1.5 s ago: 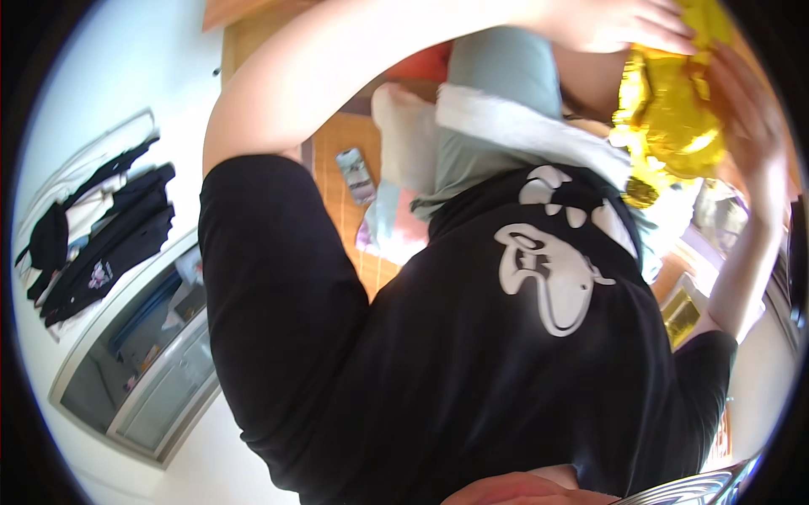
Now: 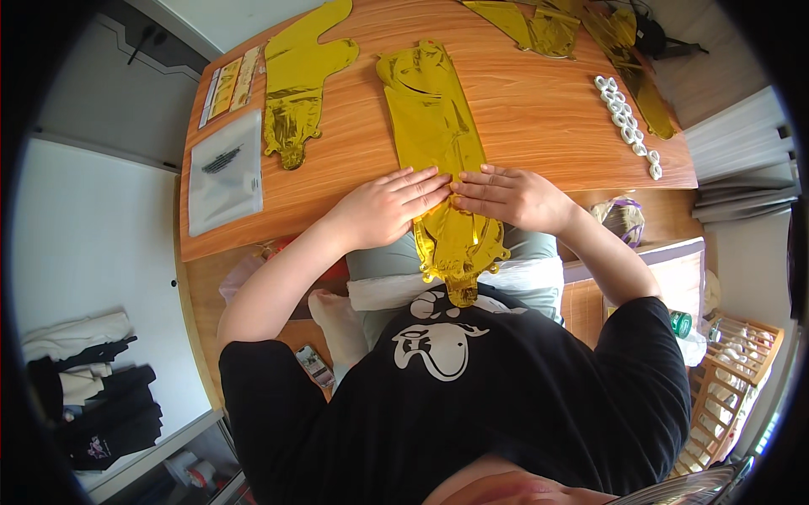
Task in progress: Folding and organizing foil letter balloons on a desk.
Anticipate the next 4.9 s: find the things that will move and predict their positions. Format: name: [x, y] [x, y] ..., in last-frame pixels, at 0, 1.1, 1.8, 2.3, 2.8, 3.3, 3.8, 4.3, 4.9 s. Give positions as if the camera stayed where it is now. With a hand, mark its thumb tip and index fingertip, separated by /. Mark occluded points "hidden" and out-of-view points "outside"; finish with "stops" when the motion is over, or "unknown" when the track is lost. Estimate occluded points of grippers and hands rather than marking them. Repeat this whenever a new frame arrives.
gold foil balloon with red sticker: [442, 164] [434, 123] [429, 116] [431, 114] [431, 114] [435, 114] [435, 114] [443, 128] [450, 135]
left hand: [411, 212]/[445, 187] [420, 181]/[409, 151] [412, 168]/[368, 111] [453, 220]/[446, 173] [457, 223]/[453, 176] [457, 226]/[459, 180] [456, 225]/[459, 178] [449, 228]/[441, 175] [438, 220]/[430, 144]
right hand: [489, 209]/[459, 196] [467, 163]/[462, 154] [461, 150]/[457, 129] [462, 149]/[459, 126] [489, 167]/[493, 123] [490, 176]/[493, 146] [492, 189]/[492, 170] [502, 205]/[500, 194] [494, 205]/[491, 141]

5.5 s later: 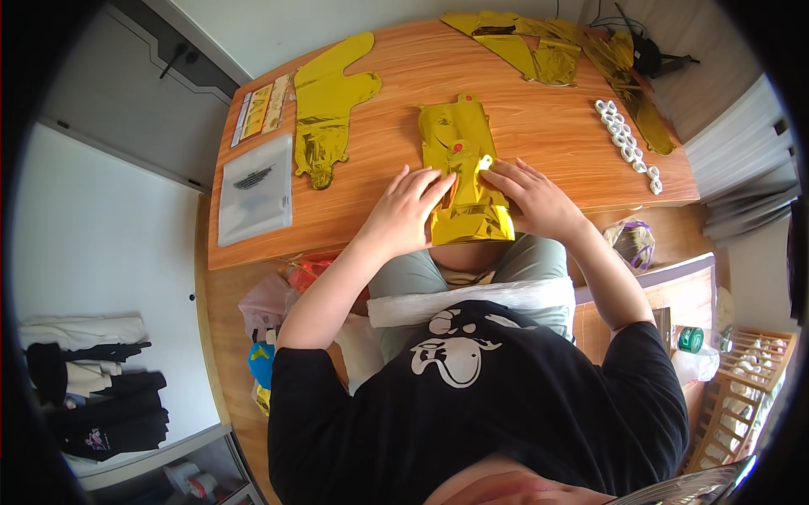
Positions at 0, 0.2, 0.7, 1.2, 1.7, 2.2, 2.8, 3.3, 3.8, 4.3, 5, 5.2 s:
gold foil balloon with red sticker: [464, 172] [463, 176] [460, 180] [459, 180] [456, 148] [452, 147] [457, 179] [456, 158] [454, 153] stops
left hand: [442, 232]/[451, 175] [430, 220]/[446, 178] [426, 217]/[445, 185] [422, 216]/[447, 193] [434, 191]/[426, 176] [425, 184]/[414, 148] [416, 210]/[430, 198] [421, 211]/[425, 195] [419, 201]/[418, 182] [426, 184]/[407, 144] [450, 160]/[459, 129] [459, 170]/[470, 141]
right hand: [502, 210]/[486, 171] [505, 211]/[487, 176] [502, 211]/[483, 190] [501, 210]/[482, 194] [487, 175]/[492, 160] [481, 169]/[498, 122] [504, 200]/[486, 189] [503, 195]/[492, 177] [495, 186]/[496, 171] [487, 163]/[496, 131] [483, 160]/[491, 132] [482, 159]/[491, 129]

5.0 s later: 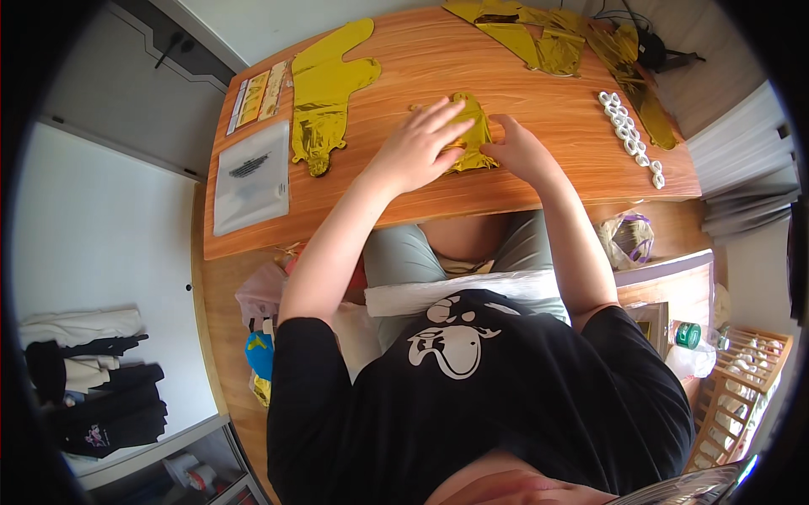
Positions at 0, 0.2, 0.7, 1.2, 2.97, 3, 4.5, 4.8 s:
gold foil balloon with red sticker: [458, 134] [458, 135] [459, 137] [457, 137] [441, 141] stops
left hand: [451, 147]/[461, 116] [460, 158]/[471, 129] [465, 171]/[472, 131] unknown
right hand: [484, 149]/[493, 120] [483, 147]/[493, 118] [493, 165]/[500, 137] [499, 165]/[506, 139] unknown

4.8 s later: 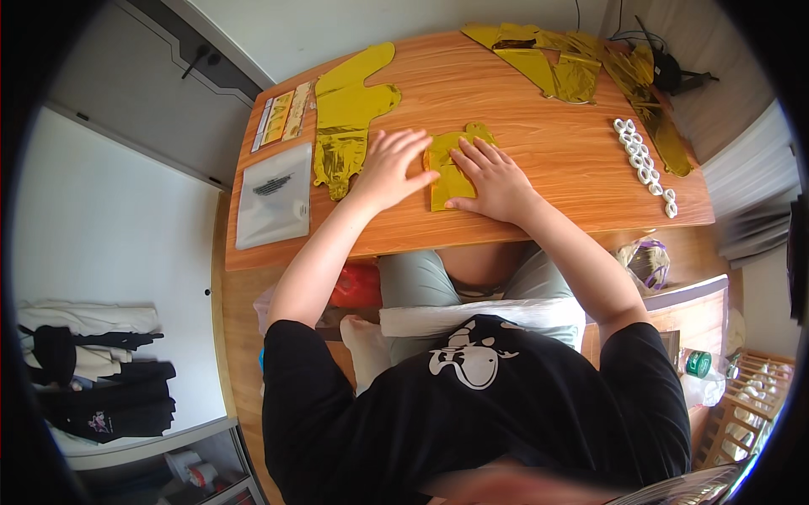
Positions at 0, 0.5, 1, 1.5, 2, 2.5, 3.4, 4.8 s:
gold foil balloon with red sticker: [456, 169] [458, 167] [456, 167] [459, 159] [469, 166] [470, 165] [463, 168] [475, 213]
left hand: [433, 173]/[426, 137] [437, 209]/[436, 150] [439, 201]/[423, 131] [487, 193]/[471, 140] [487, 193]/[475, 148] [490, 202]/[477, 150] [484, 250]/[485, 191] [456, 177]/[455, 139]

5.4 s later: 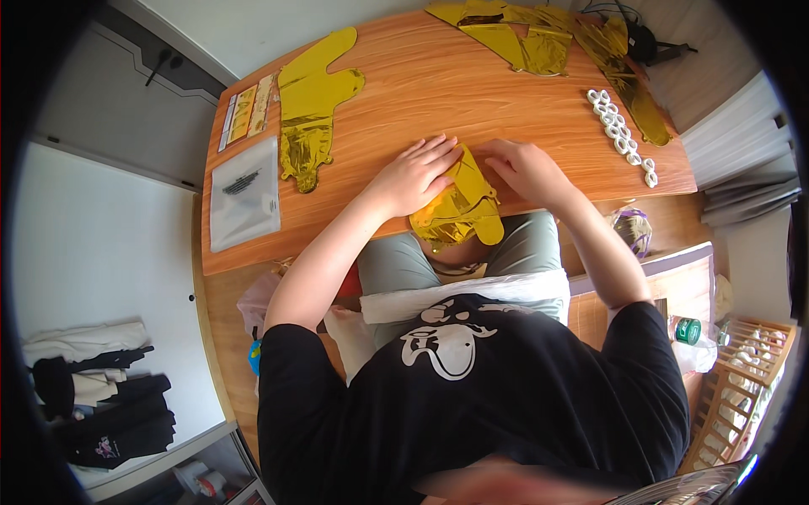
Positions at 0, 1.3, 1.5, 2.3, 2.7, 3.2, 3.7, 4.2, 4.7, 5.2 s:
left hand: [449, 179]/[459, 148] [452, 178]/[457, 147] [452, 179]/[456, 147] [452, 180]/[458, 151] [442, 161]/[455, 142] [455, 184]/[469, 150] [456, 197]/[472, 150] [447, 224]/[472, 148] [437, 230]/[472, 147] [433, 229]/[469, 144]
right hand: [490, 163]/[481, 148] [478, 164]/[464, 159] [479, 166]/[464, 160] [488, 176]/[473, 168] [485, 178]/[471, 169] [488, 184]/[474, 173] [495, 199]/[478, 187] [497, 203]/[478, 192] [490, 198]/[476, 189] [466, 183]/[455, 171]

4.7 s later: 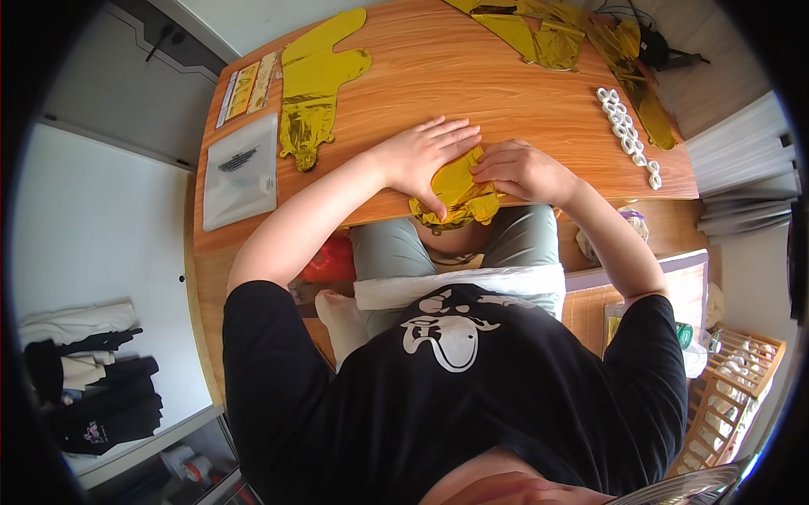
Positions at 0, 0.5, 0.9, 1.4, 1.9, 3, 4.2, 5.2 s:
left hand: [437, 217]/[479, 135] [434, 215]/[476, 131] [445, 150]/[464, 119] [413, 169]/[447, 145] [430, 183]/[424, 158] [450, 173]/[465, 141] stops
right hand: [494, 186]/[481, 177] [471, 170]/[461, 157] [462, 168]/[458, 148] [473, 181]/[470, 165] [464, 175]/[458, 161] [473, 212]/[491, 205] [493, 213]/[498, 220] [495, 218]/[477, 202]

